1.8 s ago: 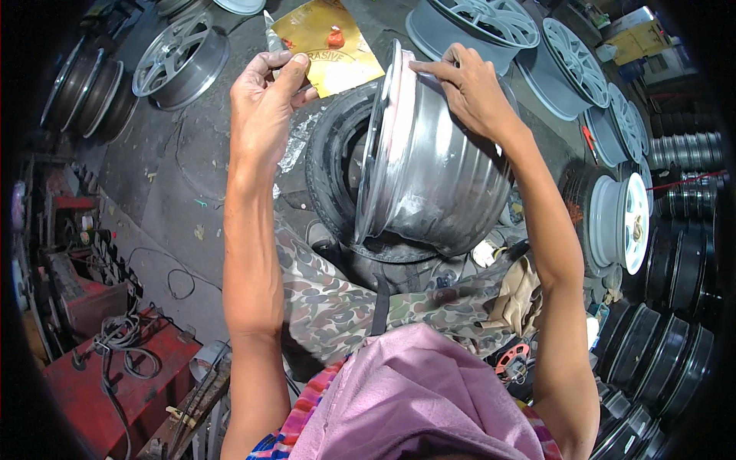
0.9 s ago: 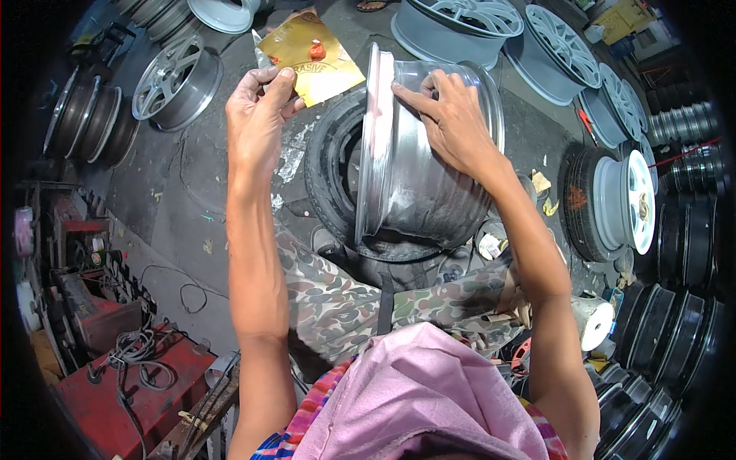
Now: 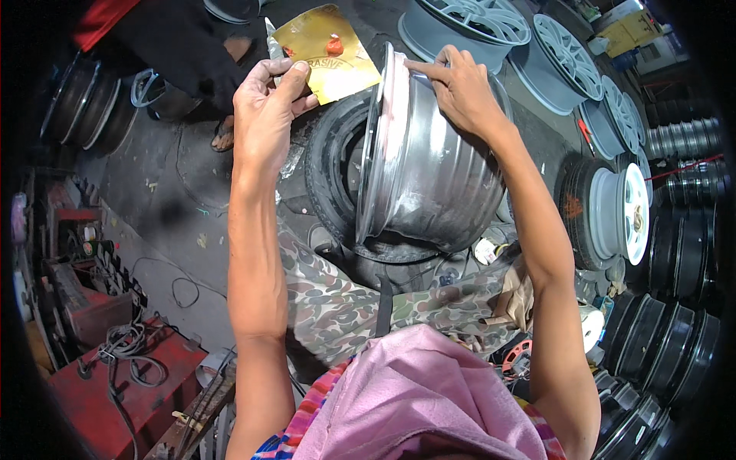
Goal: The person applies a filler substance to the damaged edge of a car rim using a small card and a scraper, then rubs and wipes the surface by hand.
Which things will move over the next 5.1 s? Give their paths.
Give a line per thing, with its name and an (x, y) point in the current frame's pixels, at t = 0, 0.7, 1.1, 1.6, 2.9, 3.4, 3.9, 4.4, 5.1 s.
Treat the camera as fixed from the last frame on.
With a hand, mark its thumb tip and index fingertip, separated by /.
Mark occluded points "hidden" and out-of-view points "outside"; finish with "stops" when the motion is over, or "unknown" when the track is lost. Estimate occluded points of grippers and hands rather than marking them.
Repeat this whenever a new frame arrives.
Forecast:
yellow card with filler: (328, 54) (331, 53) (420, 90) (532, 241) (458, 89) (460, 89) (466, 85) (447, 99) (323, 42)
thin metal scraper knife: (274, 45) (279, 46) (373, 26) (536, 158) (478, 156) (482, 153) (517, 130) (500, 182) (495, 151)
left hand: (303, 61)/(300, 62) (310, 61)/(303, 61) (392, 84)/(388, 80) (517, 222)/(518, 218) (440, 97)/(421, 90) (438, 90)/(422, 89) (444, 93)/(432, 88) (426, 95)/(415, 94) (298, 52)/(293, 53)
right hand: (438, 81)/(411, 66) (439, 148)/(411, 124) (493, 124)/(503, 78) (532, 176)/(521, 134) (492, 176)/(523, 123) (495, 172)/(529, 116) (503, 159)/(534, 113) (504, 183)/(505, 149) (481, 157)/(455, 131)

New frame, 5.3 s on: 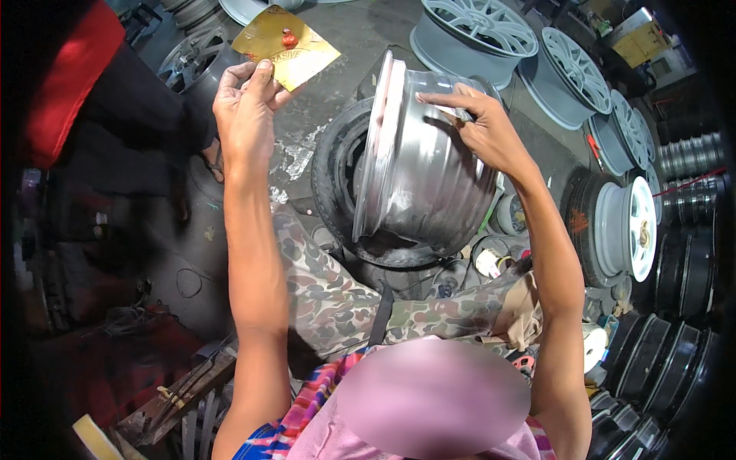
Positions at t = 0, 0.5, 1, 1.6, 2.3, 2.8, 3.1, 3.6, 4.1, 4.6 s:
yellow card with filler: (286, 47) (285, 55) (293, 56) (297, 60) (301, 59) (306, 59) (305, 60) (306, 57) (288, 53) (293, 50)
thin metal scraper knife: (458, 113) (437, 131) (432, 147) (434, 89) (439, 112) (424, 190) (422, 185) (421, 203) (466, 147) (417, 42)
left hand: (263, 59)/(260, 62) (264, 66)/(258, 68) (273, 68)/(267, 68) (274, 69)/(272, 69) (279, 68)/(276, 67) (284, 65)/(280, 66) (286, 63)/(281, 65) (284, 68)/(280, 67) (267, 64)/(263, 67) (272, 61)/(266, 65)
right hand: (463, 122)/(427, 97) (442, 126)/(408, 99) (452, 137)/(406, 110) (451, 90)/(414, 71) (448, 115)/(415, 87) (441, 181)/(405, 143) (441, 175)/(404, 139) (440, 190)/(404, 157) (466, 142)/(447, 112) (418, 59)/(402, 58)

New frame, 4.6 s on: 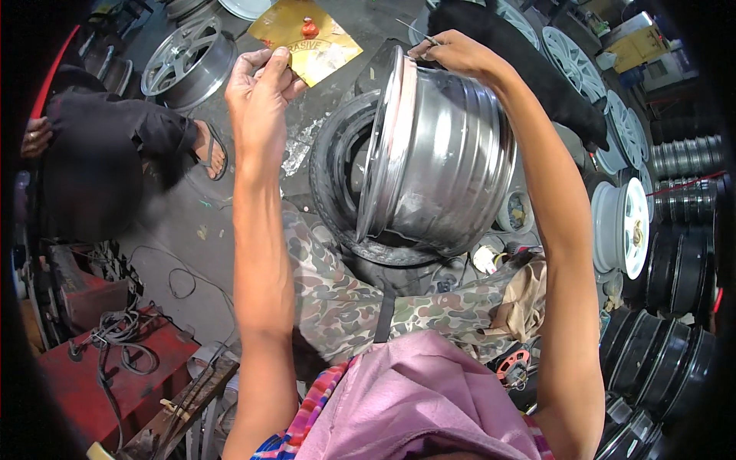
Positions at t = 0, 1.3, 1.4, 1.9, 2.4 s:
yellow card with filler: (306, 39) (338, 55) (339, 58) (312, 37) (309, 14)
thin metal scraper knife: (428, 38) (423, 107) (419, 121) (382, 204) (503, 211)
left hand: (283, 49)/(275, 53) (288, 42)/(293, 45) (289, 44)/(294, 45) (287, 48)/(285, 44) (281, 29)/(282, 22)
right hand: (428, 55)/(411, 53) (437, 115)/(416, 93) (438, 131)/(415, 105) (413, 206)/(394, 163) (508, 218)/(513, 170)

